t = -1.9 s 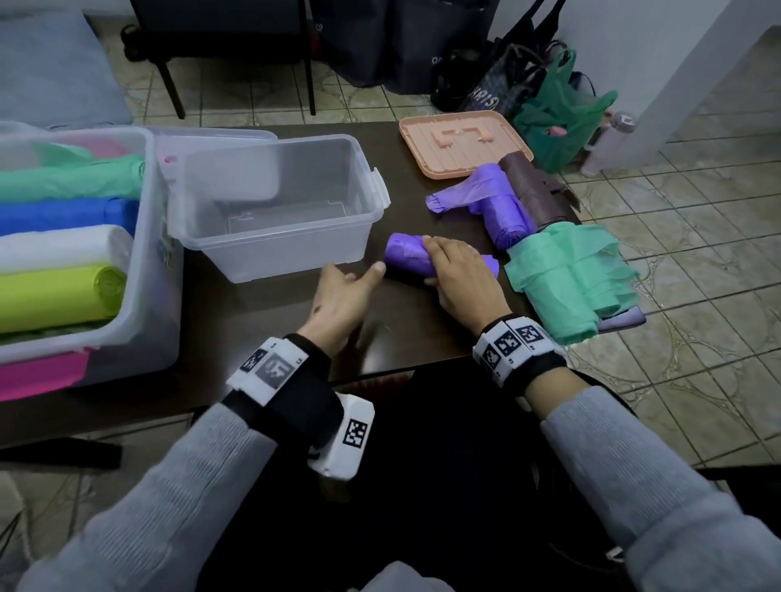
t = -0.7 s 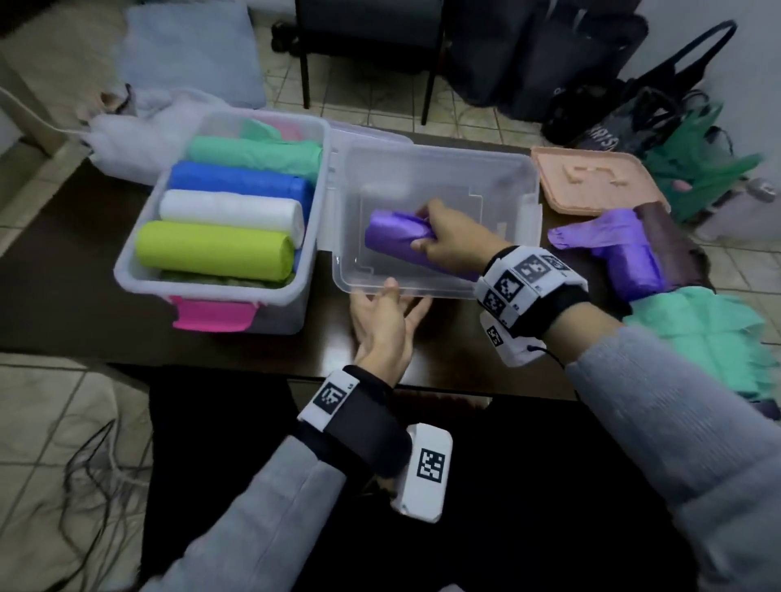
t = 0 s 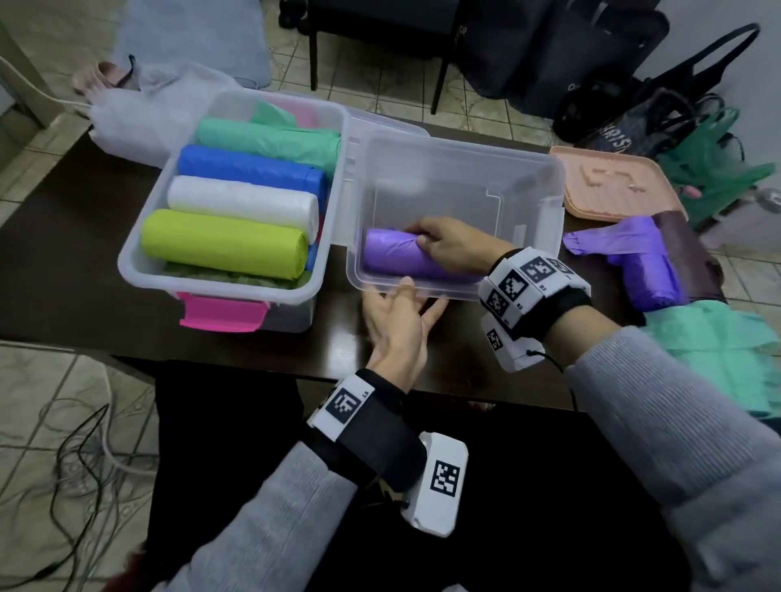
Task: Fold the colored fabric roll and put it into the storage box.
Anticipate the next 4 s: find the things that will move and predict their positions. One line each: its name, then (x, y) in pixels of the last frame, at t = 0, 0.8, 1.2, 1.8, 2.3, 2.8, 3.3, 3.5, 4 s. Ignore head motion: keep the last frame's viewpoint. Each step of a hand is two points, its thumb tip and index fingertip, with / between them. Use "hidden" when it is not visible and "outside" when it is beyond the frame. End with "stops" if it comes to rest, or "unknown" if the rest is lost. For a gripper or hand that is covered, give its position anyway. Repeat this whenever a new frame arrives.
mint green roll: (696, 360) (696, 360) (696, 360) (695, 356) (674, 357) (618, 336) (585, 337) (586, 338) (583, 346)
left hand: (407, 287)/(390, 265) (415, 231)/(392, 242) (415, 225)/(391, 242) (551, 335)/(526, 285) (536, 350)/(521, 306) (535, 349)/(522, 306) (542, 344)/(570, 312) (557, 328)/(572, 318) (580, 261)/(575, 270)
right hand: (418, 238)/(404, 231) (531, 217)/(529, 199) (537, 215)/(534, 201) (685, 324)/(691, 305) (672, 355)/(705, 343) (599, 346)/(622, 309) (576, 364)/(584, 314) (588, 373)/(595, 328) (593, 380)/(590, 323)

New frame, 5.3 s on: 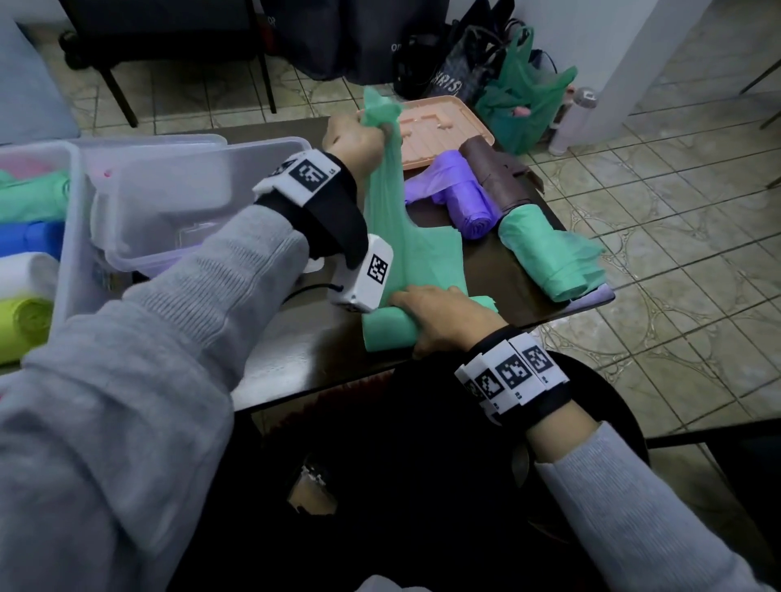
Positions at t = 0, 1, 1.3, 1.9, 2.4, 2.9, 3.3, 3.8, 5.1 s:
mint green roll: (421, 320) (422, 319) (419, 320) (415, 311) (411, 303) (416, 300) (407, 293) (416, 295) (412, 301)
left hand: (399, 126)/(379, 138) (400, 279)/(393, 240) (398, 281)/(394, 240) (395, 278)/(395, 239) (394, 277)/(397, 269) (385, 324)/(387, 281) (385, 307)/(388, 274) (370, 312)/(386, 262) (378, 292)/(386, 264)
right hand: (415, 350)/(390, 309) (419, 350)/(391, 309) (419, 351)/(389, 314) (407, 344)/(386, 289) (405, 316)/(391, 280) (400, 288)/(396, 290) (399, 313)/(395, 276) (406, 280)/(396, 272) (395, 292)/(398, 270)

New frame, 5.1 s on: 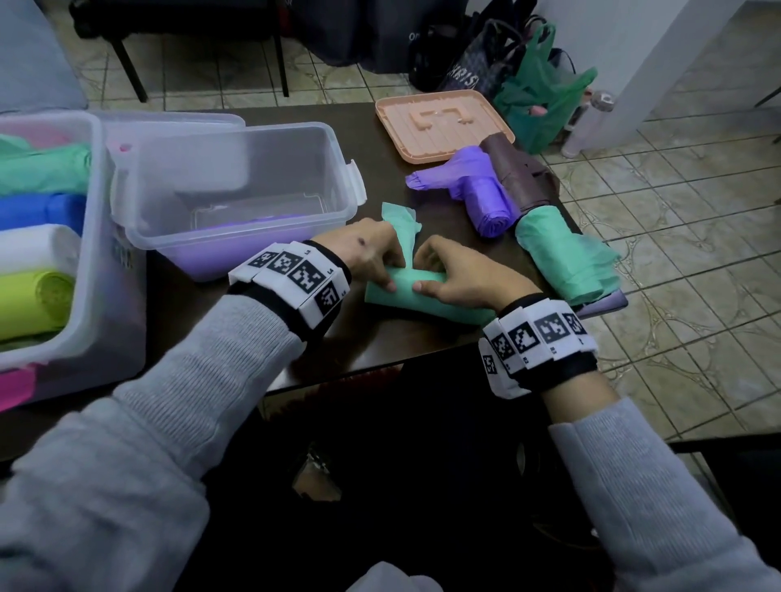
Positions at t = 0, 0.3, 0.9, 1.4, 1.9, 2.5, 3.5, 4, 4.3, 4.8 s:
mint green roll: (427, 297) (423, 288) (421, 277) (425, 286) (420, 288) (416, 289) (272, 210) (235, 207) (234, 205) (249, 206)
left hand: (395, 285)/(403, 257) (393, 277)/(401, 257) (383, 297)/(401, 253) (391, 285)/(392, 257) (389, 286)/(394, 258) (365, 276)/(352, 264) (202, 264)/(207, 262) (212, 280)/(201, 287) stops
right hand: (412, 286)/(415, 264) (418, 274)/(410, 261) (401, 296)/(414, 261) (411, 292)/(413, 269) (388, 312)/(398, 269) (370, 300)/(373, 262) (202, 205)/(207, 170) (188, 209)/(200, 185) (191, 204)/(218, 172) (258, 171)/(264, 167)

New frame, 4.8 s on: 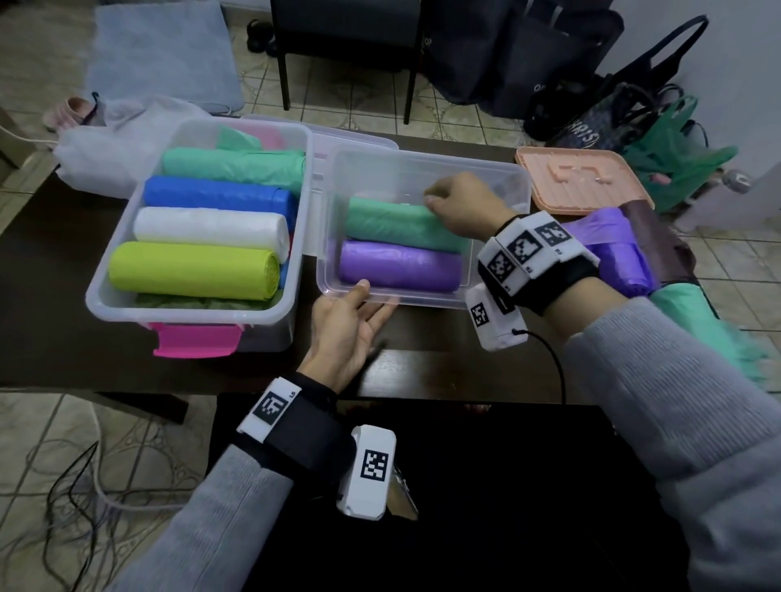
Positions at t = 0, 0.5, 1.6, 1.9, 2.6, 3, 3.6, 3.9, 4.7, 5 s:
mint green roll: (708, 328) (708, 328) (708, 328) (708, 328) (617, 352) (606, 265) (556, 310) (546, 309) (568, 299) (558, 295)
left hand: (371, 281)/(365, 289) (371, 284)/(363, 290) (366, 228)/(354, 249) (482, 301)/(488, 300) (494, 343)/(508, 330) (490, 328)/(505, 314) (499, 327)/(506, 301) (508, 348)/(494, 308) (517, 360)/(496, 308) (518, 360)/(496, 308)
right hand: (429, 199)/(428, 195) (434, 210)/(460, 220) (506, 209)/(508, 218) (613, 253)/(616, 246) (589, 351)/(630, 337) (567, 289)/(584, 230) (571, 293)/(595, 289) (545, 298)/(552, 307) (578, 318)/(596, 282) (556, 317)/(566, 278)

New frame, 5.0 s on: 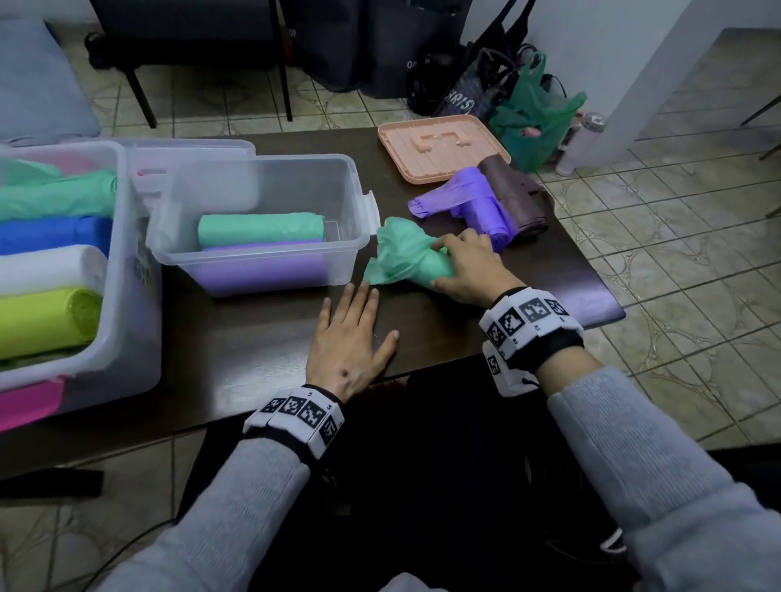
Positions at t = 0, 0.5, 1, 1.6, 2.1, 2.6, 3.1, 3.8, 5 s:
mint green roll: (423, 260) (440, 286) (456, 297) (456, 308) (447, 315) (445, 322) (438, 325) (436, 305) (436, 298)
left hand: (396, 331)/(376, 286) (394, 302)/(381, 282) (421, 263)/(414, 270) (433, 165)/(428, 170) (448, 217)/(453, 210) (427, 287)/(433, 259) (424, 290)/(430, 260) (429, 301)/(423, 281) (402, 315)/(411, 284)
right hand: (431, 281)/(435, 241) (444, 320)/(440, 274) (446, 328)/(452, 282) (443, 333)/(436, 291) (443, 335)/(425, 300) (445, 350)/(427, 311) (434, 355)/(417, 312) (429, 318)/(431, 286) (434, 325)/(433, 288)

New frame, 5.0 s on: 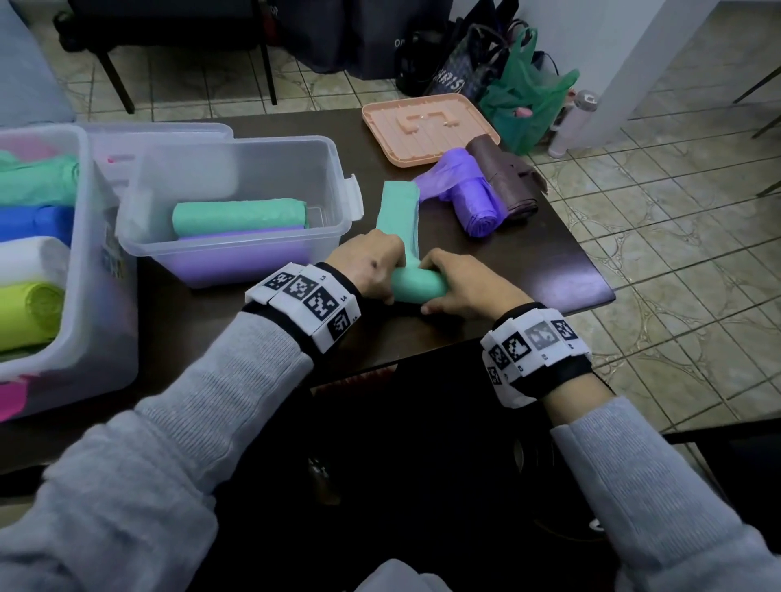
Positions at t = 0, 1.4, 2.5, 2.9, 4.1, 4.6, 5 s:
mint green roll: (421, 284) (422, 275) (420, 288) (424, 301) (348, 314) (300, 238) (230, 236)
left hand: (388, 303)/(397, 271) (381, 285)/(395, 266) (395, 270)/(398, 249) (379, 293)/(399, 259) (204, 237)/(206, 263) (190, 239)/(198, 241) (183, 265)/(188, 244)
right hand: (421, 312)/(420, 274) (413, 293)/(412, 257) (403, 319)/(411, 270) (395, 318)/(411, 274) (314, 331)/(323, 291) (258, 235)/(263, 201) (178, 232)/(206, 226)

